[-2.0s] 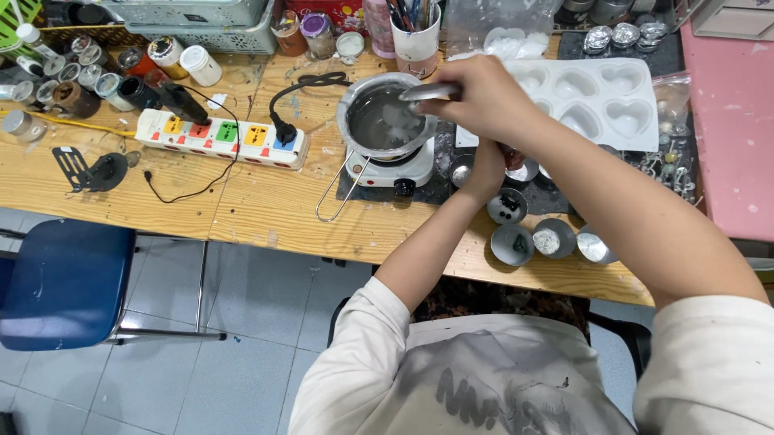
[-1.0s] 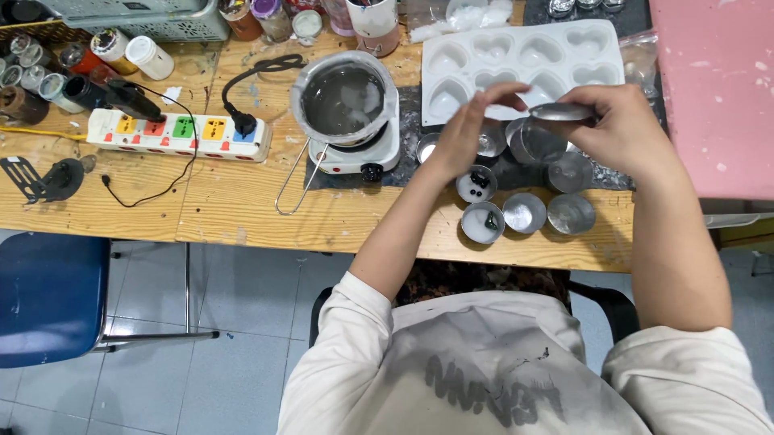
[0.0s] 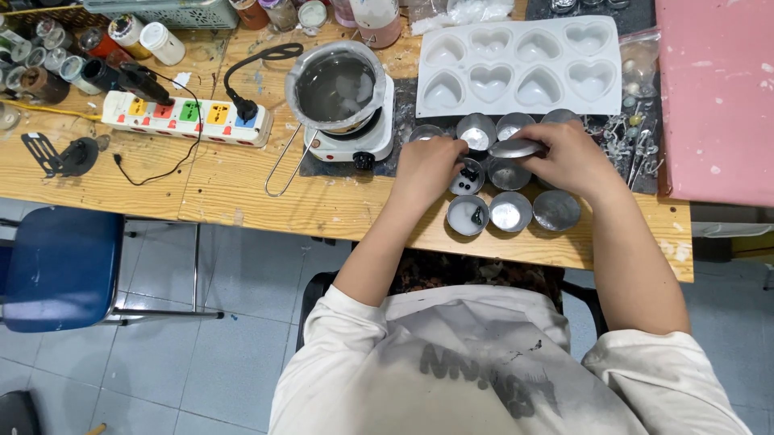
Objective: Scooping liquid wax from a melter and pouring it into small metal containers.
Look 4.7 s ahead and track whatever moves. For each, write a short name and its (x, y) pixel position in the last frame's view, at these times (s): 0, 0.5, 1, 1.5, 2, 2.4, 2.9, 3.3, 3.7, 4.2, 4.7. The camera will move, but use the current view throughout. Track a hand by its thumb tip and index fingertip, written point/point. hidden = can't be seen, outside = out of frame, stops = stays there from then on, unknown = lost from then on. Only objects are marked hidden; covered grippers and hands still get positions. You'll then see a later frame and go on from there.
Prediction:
metal spoon: (515, 149) (542, 116) (543, 116) (539, 116) (543, 115) (569, 98) (583, 92) (577, 97) (579, 100) (554, 114) (541, 122)
small metal cup: (466, 176) (518, 126) (516, 107) (510, 107) (510, 108) (528, 108) (544, 99) (542, 101) (541, 100) (518, 111) (522, 114)
small black bits: (467, 175) (515, 126) hidden hidden hidden (520, 117) (540, 107) (539, 108) (542, 107) (518, 120) hidden
left hand: (459, 166)/(459, 156) (521, 106)/(517, 96) (527, 101)/(534, 90) (519, 93)/(525, 95) (523, 97)/(526, 97) (522, 90)/(532, 92) (507, 81)/(520, 73) (497, 77)/(507, 84) (516, 92)/(519, 79) (499, 83)/(526, 93) (505, 84)/(530, 94)
right hand: (519, 161)/(516, 140) (539, 134)/(531, 114) (553, 123)/(546, 89) (538, 125)/(531, 100) (536, 120)/(530, 103) (551, 97)/(545, 96) (568, 93)/(567, 95) (568, 99)/(566, 91) (569, 104)/(570, 85) (531, 126)/(544, 102) (545, 131)/(541, 108)

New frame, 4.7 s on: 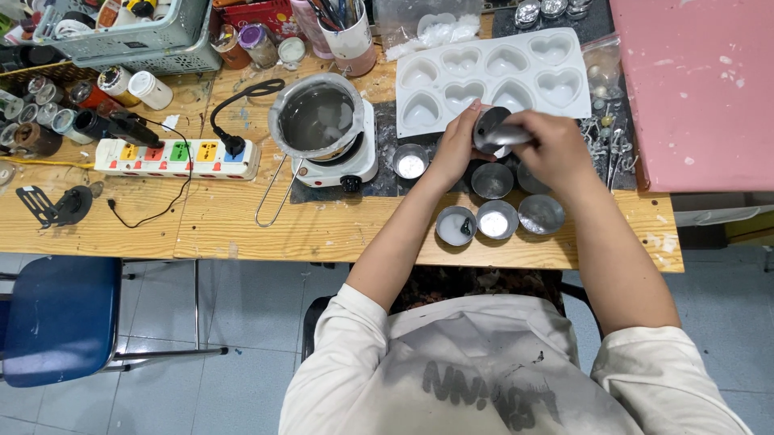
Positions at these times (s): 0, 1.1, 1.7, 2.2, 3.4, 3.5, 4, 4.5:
metal spoon: (508, 135) (501, 146) (494, 152) (578, 103) (514, 132) (517, 130) (516, 134) (584, 93)
small metal cup: (491, 129) (496, 134) (490, 140) (493, 130) (499, 143) (499, 142) (494, 134) (485, 126)
left hand: (471, 103)/(497, 110) (478, 109)/(502, 125) (474, 115)/(499, 130) (471, 103)/(497, 117) (486, 112)/(503, 134) (486, 114)/(505, 132) (473, 108)/(499, 118) (461, 102)/(490, 111)
right hand: (513, 143)/(506, 123) (502, 155)/(491, 133) (497, 162)/(489, 141) (548, 115)/(558, 98) (498, 148)/(511, 123) (498, 149)/(512, 125) (504, 138)/(525, 111) (562, 100)/(568, 83)

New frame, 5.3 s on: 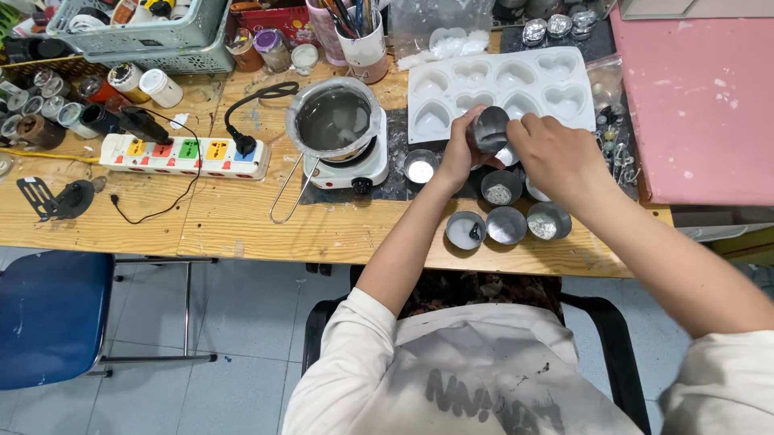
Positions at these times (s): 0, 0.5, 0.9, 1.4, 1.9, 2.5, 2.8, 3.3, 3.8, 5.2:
metal spoon: (496, 134) (487, 142) (485, 152) (489, 151) (482, 155) (475, 142) (483, 134) (391, 91) (386, 77) (477, 139)
small metal cup: (490, 129) (482, 139) (487, 149) (484, 142) (484, 150) (476, 145) (469, 138) (481, 134) (486, 133) (476, 141)
left hand: (468, 112)/(496, 112) (461, 115)/(490, 130) (474, 121)/(497, 141) (467, 120)/(489, 134) (467, 127)/(488, 136) (458, 121)/(480, 133) (446, 120)/(469, 138) (465, 118)/(476, 121) (460, 109)/(484, 134) (459, 117)/(483, 135)
right hand: (525, 146)/(524, 136) (516, 147)/(517, 145) (511, 163)/(507, 153) (504, 157)/(499, 165) (497, 160)/(501, 165) (474, 151)/(491, 160) (478, 137)/(497, 166) (384, 100)/(421, 113) (398, 79)/(412, 64) (506, 153)/(508, 150)

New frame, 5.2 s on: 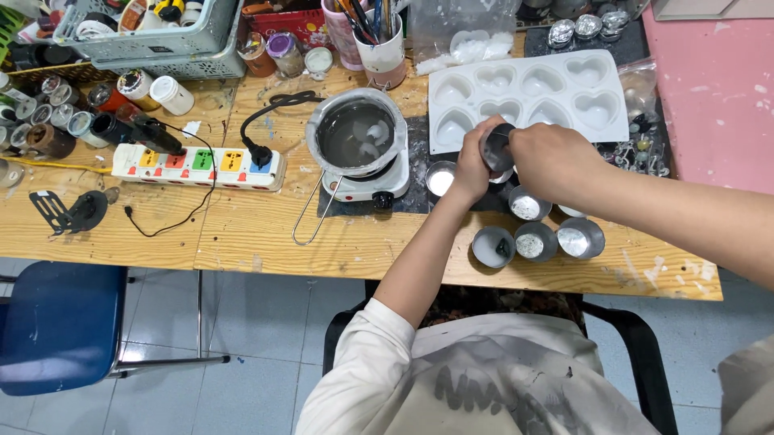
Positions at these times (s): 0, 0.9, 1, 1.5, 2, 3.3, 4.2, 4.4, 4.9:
metal spoon: (499, 146) (499, 153) (498, 151) (493, 159) (509, 148) (525, 138) (518, 133) (519, 126) (409, 92)
small metal cup: (497, 147) (501, 153) (501, 150) (497, 153) (501, 152) (506, 145) (507, 150) (507, 145) (519, 152)
left hand: (479, 123)/(505, 141) (482, 124)/(507, 142) (477, 125)/(507, 137) (488, 130)/(496, 156) (487, 123)/(506, 147) (501, 129)/(511, 147) (479, 113)/(521, 134) (479, 112)/(520, 133) (496, 122)/(510, 160)
right hand: (531, 162)/(532, 159) (530, 166)/(532, 169) (529, 166)/(531, 169) (523, 173)/(523, 171) (506, 162)/(528, 175) (514, 163)/(567, 162) (511, 152)/(507, 146) (517, 148)/(510, 139) (411, 113)/(413, 103)

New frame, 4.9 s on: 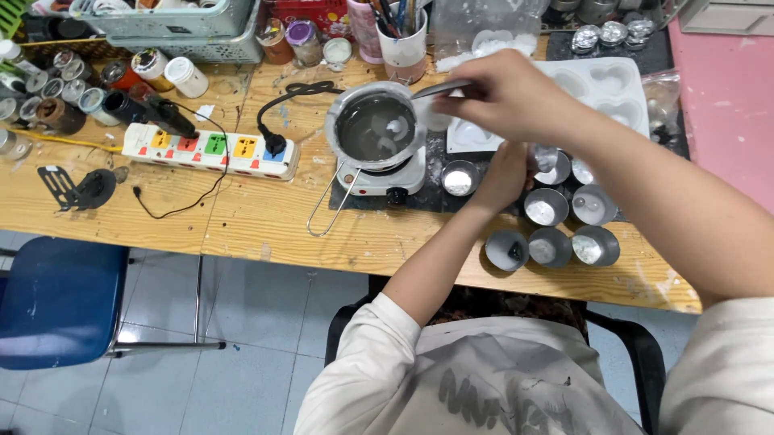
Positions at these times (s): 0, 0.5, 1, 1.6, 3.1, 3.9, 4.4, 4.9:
metal spoon: (440, 88) (397, 126) (557, 94) (534, 180) (517, 285) (566, 178) (654, 164) (686, 153)
small metal cup: (543, 157) (541, 154) (539, 151) (527, 205) (521, 210) stops
small metal cup: (505, 250) (505, 250) (505, 250) (505, 250) (512, 247) (556, 164) (546, 165) (549, 167)
dark green lump: (515, 251) (515, 251) (515, 251) (515, 251) (522, 244) (570, 191) (601, 158) hidden
left hand: (520, 126)/(530, 165) (543, 149)/(542, 168) (512, 124)/(549, 138) (525, 121)/(535, 125) (519, 226)/(514, 218) (546, 144)/(563, 150) (522, 137)/(547, 148) (531, 135)/(559, 149)
right hand: (441, 110)/(443, 100) (400, 136)/(405, 124) (559, 120)/(572, 102) (548, 195)/(548, 181) (538, 285)/(521, 266) (574, 183)/(577, 159) (617, 169)/(619, 161) (686, 163)/(713, 157)

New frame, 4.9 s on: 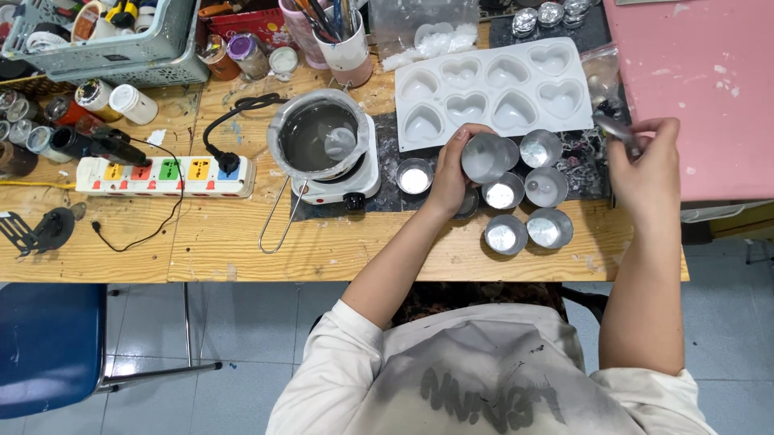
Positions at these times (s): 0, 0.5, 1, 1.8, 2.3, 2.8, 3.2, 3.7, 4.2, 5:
metal spoon: (614, 128) (483, 158) (472, 158) (470, 165) (480, 152) (362, 108) (367, 91) (475, 152) (494, 174) (490, 164)
small metal cup: (486, 158) (480, 157) (464, 165) (470, 165) (471, 156) (476, 159) (479, 149) (480, 153) (483, 174) (482, 167)
left hand: (461, 130)/(491, 139) (453, 131)/(484, 137) (439, 149)/(468, 150) (456, 134)/(477, 157) (439, 132)/(469, 138) (441, 134)/(464, 138) (452, 135)/(465, 126) (449, 128)/(482, 140) (461, 155)/(490, 159) (454, 146)/(483, 149)
right hand: (615, 138)/(639, 129) (525, 174)/(517, 157) (501, 186)/(499, 179) (494, 188)/(491, 184) (482, 167)/(495, 189) (365, 118)/(406, 112) (373, 95)/(406, 86) (518, 165)/(518, 158) (512, 193)/(512, 191) (483, 178)/(498, 191)

